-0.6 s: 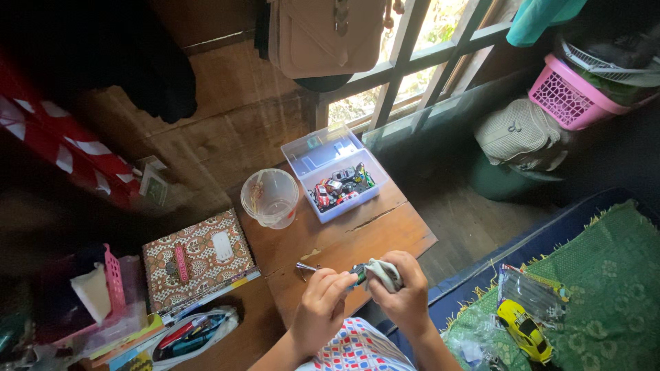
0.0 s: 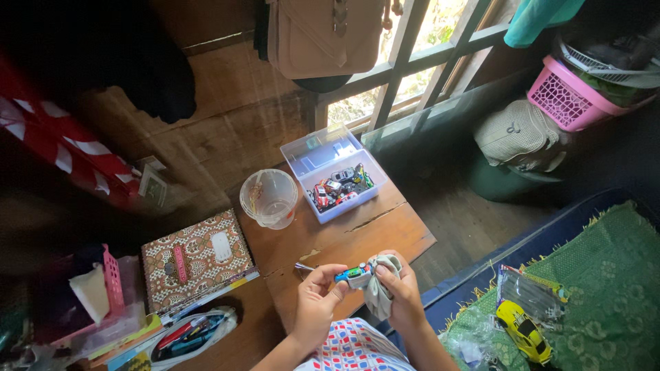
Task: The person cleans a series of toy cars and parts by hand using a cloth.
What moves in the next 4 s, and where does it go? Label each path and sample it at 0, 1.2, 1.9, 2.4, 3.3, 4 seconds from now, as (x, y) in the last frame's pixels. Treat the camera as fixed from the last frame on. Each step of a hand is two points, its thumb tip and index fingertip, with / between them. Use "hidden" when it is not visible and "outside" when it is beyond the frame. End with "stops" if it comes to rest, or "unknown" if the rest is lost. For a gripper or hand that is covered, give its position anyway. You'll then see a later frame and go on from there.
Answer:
small blue and white toy car: (356, 275) (348, 268) (346, 267) (351, 270) hidden hidden
light grey cloth: (381, 286) (370, 288) (380, 284) (375, 284) (360, 265) (358, 249)
left hand: (346, 284)/(346, 270) (351, 288)/(343, 255) (347, 279)/(337, 258) (352, 287)/(350, 259) (341, 199)/(333, 182) (323, 281)/(319, 257)
right hand: (381, 269)/(378, 260) (361, 287)/(364, 277) (375, 279)/(379, 267) (364, 286)/(370, 275) (355, 270)/(364, 255) (346, 248)/(359, 242)

